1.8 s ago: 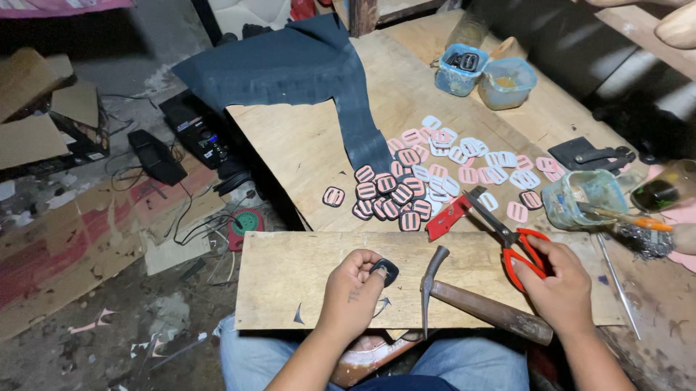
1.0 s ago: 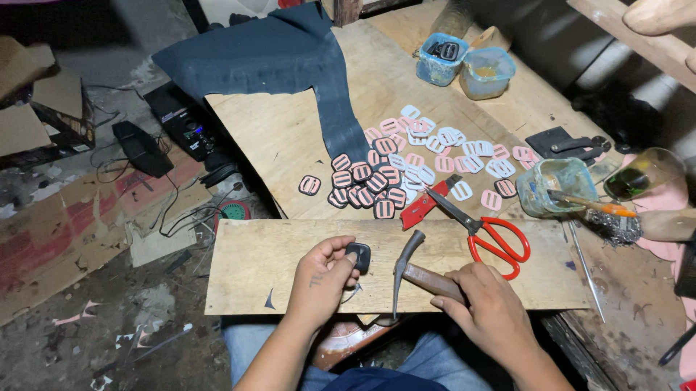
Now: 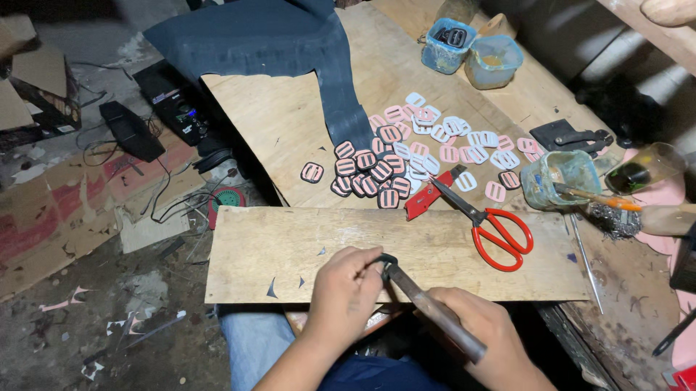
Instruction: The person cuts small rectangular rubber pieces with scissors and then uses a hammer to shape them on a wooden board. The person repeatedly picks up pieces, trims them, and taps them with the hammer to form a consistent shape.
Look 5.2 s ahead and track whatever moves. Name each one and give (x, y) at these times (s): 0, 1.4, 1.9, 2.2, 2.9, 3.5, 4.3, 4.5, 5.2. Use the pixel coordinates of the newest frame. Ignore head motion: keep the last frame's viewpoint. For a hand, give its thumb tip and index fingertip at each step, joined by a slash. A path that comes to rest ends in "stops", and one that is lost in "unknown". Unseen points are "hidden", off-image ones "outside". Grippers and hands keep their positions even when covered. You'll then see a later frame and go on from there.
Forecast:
hammer with wooden handle: (440, 315) (426, 266) (429, 273) (430, 272) (410, 264) (458, 301) (431, 316) (433, 324) (428, 328)
black rubber-covered buckle piece: (386, 264) (366, 257) (367, 258) (367, 258) (365, 258) (366, 252) (382, 282) (386, 277) (384, 275)
left hand: (377, 268)/(380, 250) (362, 277)/(360, 254) (370, 272)/(361, 247) (370, 273)/(361, 249) (372, 271)/(356, 237) (354, 249)/(363, 241) (376, 286)/(385, 273) (376, 278)/(385, 266) (371, 276)/(381, 262)
right hand: (436, 323)/(432, 299) (415, 282)/(428, 260) (418, 283)/(409, 248) (424, 285)/(414, 250) (396, 280)/(397, 261) (431, 317)/(435, 288) (409, 326)/(403, 290) (416, 327)/(408, 288) (403, 331)/(395, 292)

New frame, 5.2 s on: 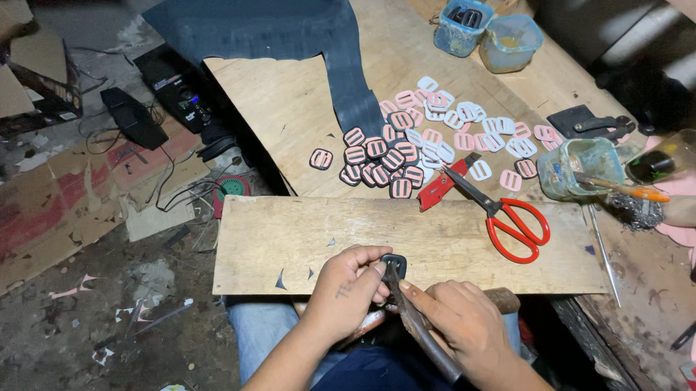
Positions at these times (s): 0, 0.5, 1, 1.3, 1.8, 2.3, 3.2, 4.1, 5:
hammer with wooden handle: (440, 320) (462, 299) (432, 274) (423, 258) (418, 272) (446, 257) (485, 295) (444, 321) (457, 270)
black rubber-covered buckle piece: (394, 266) (390, 253) (386, 257) (385, 259) (386, 257) (386, 255) (381, 258) (388, 270) (385, 258)
left hand: (381, 266)/(390, 252) (372, 266)/(384, 254) (386, 280)/(385, 268) (387, 279)/(386, 270) (386, 281)/(384, 273) (384, 274)/(382, 262) (378, 254)/(381, 242) (377, 270)/(387, 260) (378, 278)/(386, 263)
right hand: (414, 323)/(406, 284) (433, 300)/(440, 282) (416, 286)/(415, 257) (406, 265)/(406, 241) (405, 284)/(401, 253) (428, 260)/(426, 239) (449, 298)/(454, 282) (415, 321)/(419, 302) (444, 283)/(451, 258)

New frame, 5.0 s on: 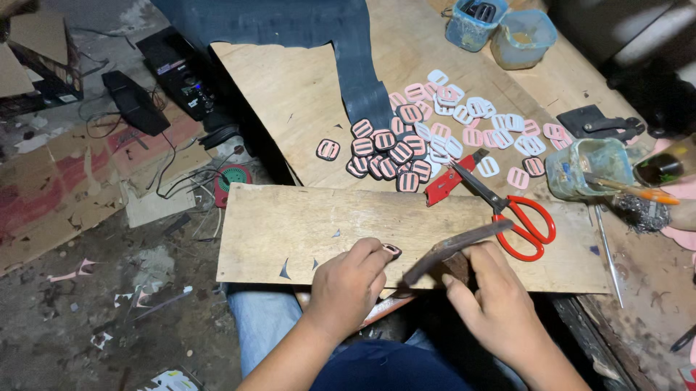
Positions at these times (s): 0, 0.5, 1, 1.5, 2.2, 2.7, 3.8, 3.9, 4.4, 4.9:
hammer with wooden handle: (461, 266) (426, 265) (426, 272) (430, 267) (416, 265) (429, 262) (476, 261) stops
black rubber-covered buckle piece: (389, 252) (384, 250) (384, 249) (384, 250) (379, 248) (381, 248) (397, 261) (396, 262) (406, 260) (433, 211)
left hand: (382, 272)/(390, 257) (379, 270)/(376, 259) (379, 267)/(372, 249) (380, 267)/(375, 251) (379, 267)/(365, 239) (383, 265)/(365, 236) (378, 260)/(389, 253) (379, 259)/(390, 252) (391, 251)/(389, 241) (386, 224)/(379, 229)
right hand: (447, 278)/(455, 254) (412, 273)/(403, 242) (416, 285)/(400, 247) (414, 276)/(408, 241) (397, 273)/(391, 242) (413, 266)/(409, 232) (412, 272)/(408, 252) (412, 272)/(405, 256) (418, 270)/(415, 259) (441, 213)/(438, 204)

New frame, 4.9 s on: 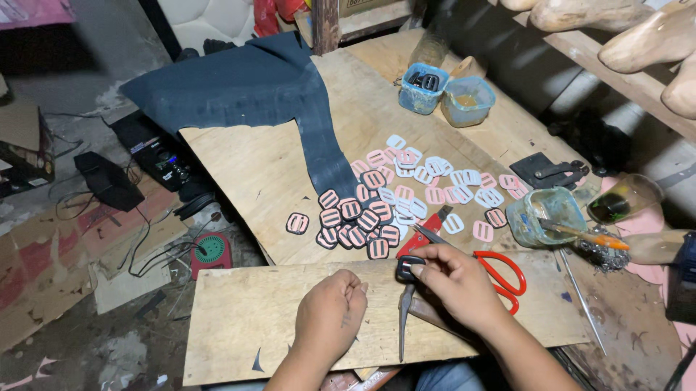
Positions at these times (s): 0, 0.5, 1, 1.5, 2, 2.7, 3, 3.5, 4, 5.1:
red-handled scissors: (465, 262) (465, 262) (465, 262) (465, 262) (466, 254) (409, 356) (406, 358) (403, 356) (404, 359) (401, 366)
black rubber-covered buckle piece: (409, 268) (439, 101) hidden hidden hidden hidden hidden hidden hidden hidden
black rubber-covered buckle piece: (380, 210) (380, 210) (380, 205) (365, 283) (364, 304) (358, 300) (355, 303) (352, 307) (352, 312) (350, 314)
left hand: (363, 288)/(356, 294) (369, 301)/(358, 293) (369, 296)/(361, 293) (357, 275)/(357, 256) (363, 296)/(356, 283) (348, 293)/(346, 281) (339, 294)/(342, 283) (340, 293)/(349, 287) (342, 298)/(352, 291) (335, 294)/(349, 303)
right hand: (416, 270)/(413, 259) (437, 85)/(438, 86) (378, 208)/(382, 199) (378, 282)/(379, 273) (478, 275)/(488, 249) (436, 381)/(402, 377) (438, 379)/(398, 380) (417, 377)/(402, 379) (412, 388)/(411, 388) outside

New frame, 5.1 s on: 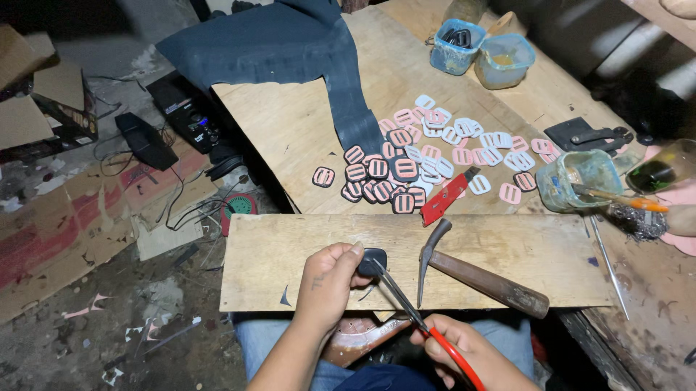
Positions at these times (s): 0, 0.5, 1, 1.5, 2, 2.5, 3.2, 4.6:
red-handled scissors: (418, 318) (418, 318) (419, 317) (419, 320) (419, 319) (419, 320) (423, 316) (510, 223)
left hand: (358, 248)/(370, 258) (360, 250)/(371, 264) (367, 260)/(365, 245) (358, 252)/(368, 256) (361, 257)/(370, 265) (372, 259)/(372, 247) (359, 251)/(365, 257) (375, 276)/(370, 254)
right hand: (422, 346)/(416, 345) (422, 348)/(427, 346) (426, 344)/(417, 343) (427, 345)/(418, 348) (426, 345)/(425, 347) (431, 339)/(415, 348) (431, 347)/(426, 347) (516, 244)/(530, 229)

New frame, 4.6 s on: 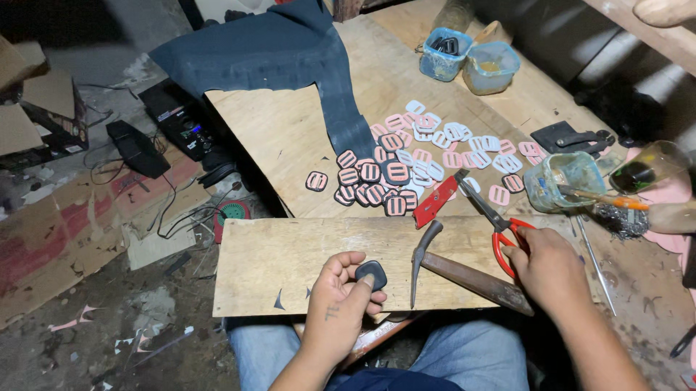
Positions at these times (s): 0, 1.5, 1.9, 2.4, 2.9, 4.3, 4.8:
hammer with wooden handle: (465, 278) (465, 278) (465, 278) (465, 278) (465, 278) (409, 279) (400, 272)
black rubber-covered buckle piece: (371, 275) (399, 297) (399, 286) (402, 293) (393, 300) (360, 263) (360, 263)
left hand: (369, 279)/(364, 258) (403, 307)/(404, 275) (389, 295)/(397, 291) (395, 301)/(406, 293) (391, 309)/(393, 286) (363, 276)/(351, 243) (360, 278)/(348, 240)
right hand: (507, 245)/(520, 230) (418, 302)/(410, 298) (406, 298)/(394, 296) (414, 296)/(411, 282) (407, 313)/(402, 294) (414, 293)/(403, 271) (403, 283)/(395, 274)

